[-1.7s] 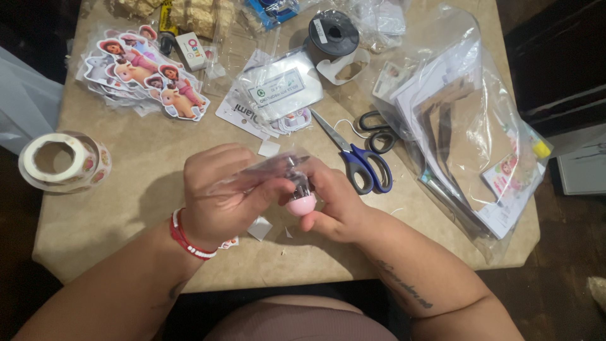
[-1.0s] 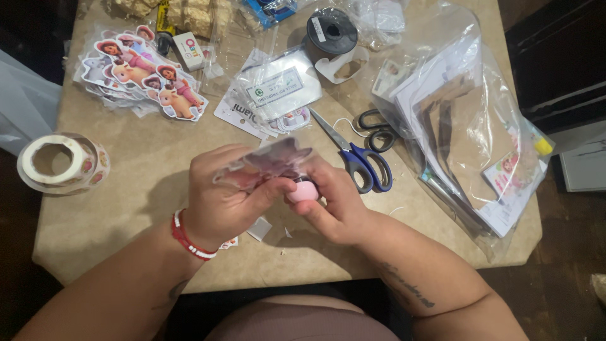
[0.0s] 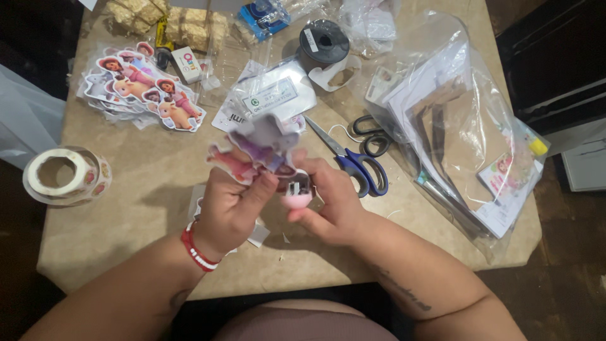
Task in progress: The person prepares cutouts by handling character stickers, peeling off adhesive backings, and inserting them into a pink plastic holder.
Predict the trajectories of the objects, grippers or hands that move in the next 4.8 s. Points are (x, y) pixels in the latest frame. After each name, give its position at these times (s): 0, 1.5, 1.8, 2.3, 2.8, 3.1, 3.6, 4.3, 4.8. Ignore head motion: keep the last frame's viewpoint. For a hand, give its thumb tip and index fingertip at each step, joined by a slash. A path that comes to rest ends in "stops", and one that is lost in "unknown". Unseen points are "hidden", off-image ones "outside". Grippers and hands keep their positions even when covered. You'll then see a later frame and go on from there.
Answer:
pink and white mini stapler: (297, 191) (292, 180) (280, 188) (267, 195) (244, 177) (242, 169) (256, 148) (260, 158) (251, 155)
character cutout in clear bag: (256, 152) (233, 228) stops
small strip of staples: hidden hidden hidden hidden hidden hidden hidden (266, 204) (278, 190)
left hand: (279, 178)/(295, 166) (292, 195)/(286, 160) (283, 198)/(275, 161) (265, 216)/(263, 176) (233, 194)/(239, 149) (220, 171)/(237, 138) (269, 147)/(260, 114) (269, 151)/(262, 130) (250, 129)/(267, 121)
right hand: (289, 212)/(293, 172) (301, 181)/(288, 184) (302, 188)/(274, 217) (301, 196)/(261, 218) (279, 194)/(260, 201) (289, 184)/(259, 189) (278, 179)/(259, 183) (288, 179)/(285, 167) (275, 205)/(273, 194)

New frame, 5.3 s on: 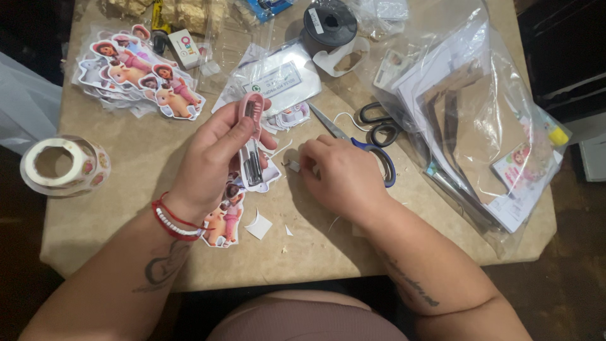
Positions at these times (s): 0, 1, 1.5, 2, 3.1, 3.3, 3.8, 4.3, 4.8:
pink and white mini stapler: (251, 142) (258, 146) (260, 146) (265, 148) (273, 153) (270, 153) (254, 135) (266, 155) (271, 158)
left hand: (248, 116)/(267, 107) (258, 124)/(272, 110) (255, 122)/(274, 111) (262, 136)/(275, 112) (273, 148)/(283, 117) (267, 149)/(280, 116) (239, 116)/(255, 97) (264, 130)/(283, 125) (276, 140)/(289, 125)
right hand: (303, 173)/(307, 169) (287, 173)/(295, 162) (290, 164)/(293, 158) (284, 182)/(284, 174) (287, 180)/(291, 169) (294, 176)/(293, 169) (289, 179)/(283, 162) (281, 199)/(272, 186) (286, 207)/(280, 196)

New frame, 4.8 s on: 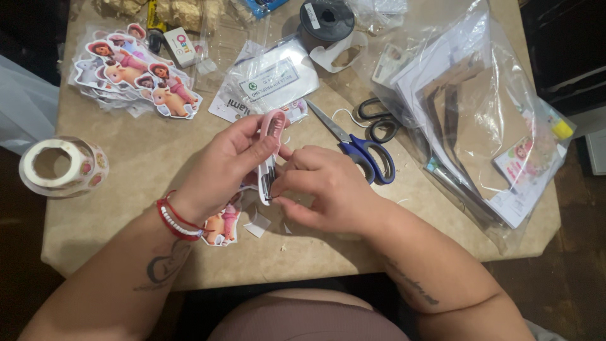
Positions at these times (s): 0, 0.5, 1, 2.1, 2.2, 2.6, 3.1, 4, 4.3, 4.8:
pink and white mini stapler: (269, 156) (257, 151) (262, 166) (266, 142) (269, 147) (256, 128) (267, 134) (262, 129) stops
left hand: (273, 138)/(286, 123) (266, 135)/(264, 119) (289, 158)/(258, 111) (273, 150)/(279, 119) (273, 150)/(278, 118) (253, 130)/(254, 99) (258, 128)/(284, 115) (252, 125)/(279, 116) (253, 126)/(278, 116) (259, 132)/(276, 113)
right hand: (284, 205)/(278, 194) (279, 180)/(268, 171) (269, 199)/(258, 201) (286, 204)/(245, 167) (293, 207)/(246, 167) (285, 174)/(260, 146) (302, 153)/(303, 125) (300, 151)/(288, 142) (295, 156)/(292, 141) (295, 153)/(294, 140)

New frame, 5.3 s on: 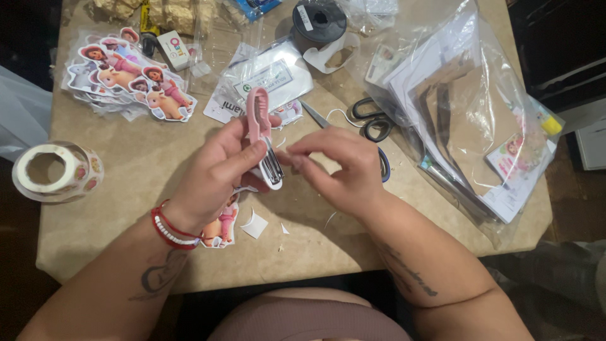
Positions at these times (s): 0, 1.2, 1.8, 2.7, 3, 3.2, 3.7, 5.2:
pink and white mini stapler: (263, 138) (266, 141) (268, 142) (280, 153) (278, 154) (273, 152) (274, 152) (269, 165)
left hand: (261, 141)/(278, 122) (271, 155)/(274, 117) (276, 158)/(276, 113) (279, 168)/(289, 134) (277, 170)/(287, 126) (276, 171)/(285, 129) (272, 160)/(286, 133) (284, 171)/(278, 132)
right hand: (297, 159)/(293, 147) (286, 175)/(283, 166) (286, 177)/(283, 167) (297, 196)/(289, 189) (299, 200)/(289, 192) (296, 203)/(286, 191) (290, 198)/(289, 192) (276, 189)/(259, 184)

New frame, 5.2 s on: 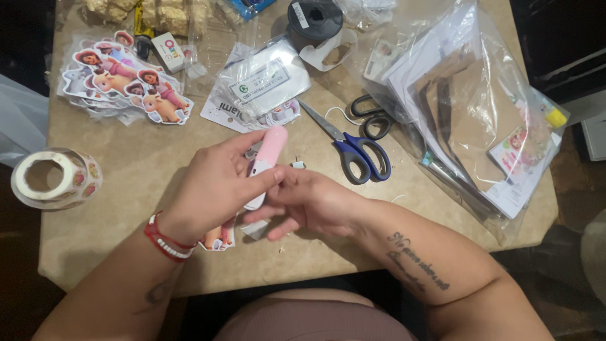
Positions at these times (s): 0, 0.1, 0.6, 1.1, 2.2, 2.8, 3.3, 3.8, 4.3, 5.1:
pink and white mini stapler: (265, 165) (266, 166) (270, 161) (273, 145) (252, 177) (252, 186) (317, 107) (309, 121) (301, 141) (296, 142)
left hand: (279, 171)/(273, 132) (279, 175)/(270, 134) (278, 177)/(270, 136) (252, 148)/(269, 107) (255, 138)/(284, 142) (264, 148)/(284, 143) (257, 148)/(281, 137) (258, 148)/(265, 139) (270, 158)/(273, 148) (274, 164)/(278, 155)
right hand: (273, 188)/(256, 184) (270, 193)/(255, 186) (266, 189)/(251, 177) (273, 176)/(265, 165) (288, 167)/(276, 145) (292, 168)/(277, 150) (301, 134)/(298, 115) (310, 145)/(297, 132) (281, 164)/(282, 154) (287, 163)/(283, 160)

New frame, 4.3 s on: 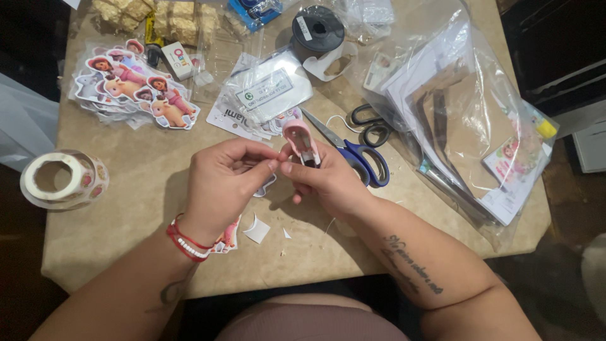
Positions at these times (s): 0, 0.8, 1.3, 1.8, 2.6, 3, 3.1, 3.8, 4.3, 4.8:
pink and white mini stapler: (303, 147) (298, 148) (323, 122) (318, 140) (296, 144) (292, 146) (292, 138) (293, 132) (300, 132) (271, 149)
left hand: (273, 162)/(276, 153) (278, 168)/(282, 160) (282, 181)/(280, 175) (301, 192)/(299, 185) (299, 190)/(298, 179) (297, 189)/(293, 182) (295, 185)/(294, 180) (291, 180)/(293, 178) (290, 178)/(291, 158) (278, 167)/(284, 156)
right hand: (284, 168)/(284, 159) (290, 168)/(285, 165) (320, 126)/(311, 134) (330, 146)/(306, 142) (304, 153)/(281, 145) (302, 154)/(280, 144) (300, 155)/(283, 143) (296, 157)/(285, 142) (304, 148)/(291, 132) (287, 168)/(286, 141)

